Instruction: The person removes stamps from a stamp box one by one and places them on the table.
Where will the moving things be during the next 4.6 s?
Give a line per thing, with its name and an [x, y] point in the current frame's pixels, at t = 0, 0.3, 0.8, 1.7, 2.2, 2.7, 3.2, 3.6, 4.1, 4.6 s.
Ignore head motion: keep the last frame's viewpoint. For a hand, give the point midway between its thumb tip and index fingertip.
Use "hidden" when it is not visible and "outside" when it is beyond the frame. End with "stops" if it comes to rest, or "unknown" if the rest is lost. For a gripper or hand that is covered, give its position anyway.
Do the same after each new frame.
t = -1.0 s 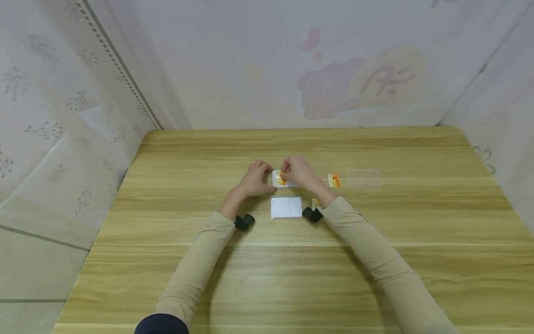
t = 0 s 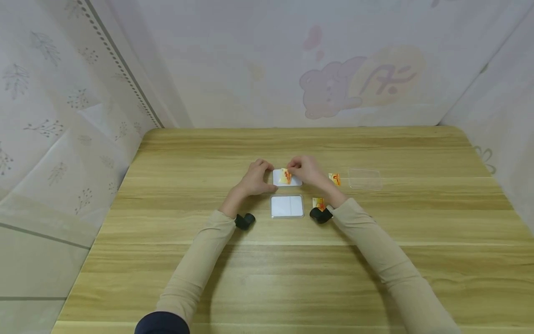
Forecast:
yellow and red stamp: [285, 175] [290, 176] [296, 177] [308, 178] [316, 179] stops
right hand: [282, 170] [285, 170] [292, 171] [305, 171] [312, 173] [314, 175] [314, 174] [321, 170] [334, 172] [345, 175]

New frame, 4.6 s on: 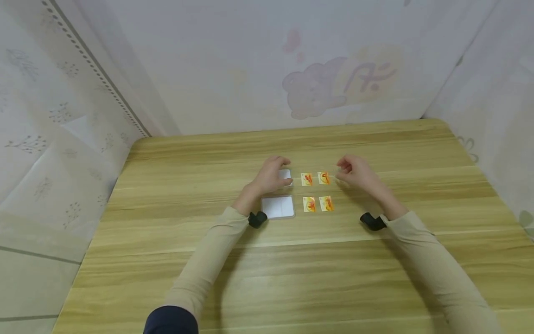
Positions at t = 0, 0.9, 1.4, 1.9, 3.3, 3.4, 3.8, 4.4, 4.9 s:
clear plastic box lid: [351, 176] [351, 176] [351, 176] [354, 175] [357, 174] [358, 173] [355, 169] [345, 166] [335, 164]
left hand: [285, 172] [317, 171] [332, 173] [336, 173] [342, 171] [342, 170] [339, 167] [329, 163] [320, 162]
right hand: [332, 171] [352, 173] [358, 174] [360, 174] [362, 174] [362, 173] [361, 170] [351, 167] [341, 166]

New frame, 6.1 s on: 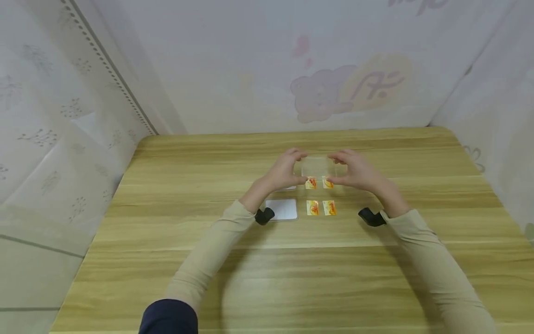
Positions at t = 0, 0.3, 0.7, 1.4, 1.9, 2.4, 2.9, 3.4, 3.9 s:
clear plastic box lid: [319, 168] [311, 171] [300, 171] [289, 173] [282, 175] [280, 180] [280, 180] [280, 180] hidden
left hand: [301, 167] [294, 168] [284, 169] [274, 172] [266, 174] [263, 178] stops
right hand: [323, 169] [316, 169] [305, 170] [295, 172] [287, 174] [283, 178] stops

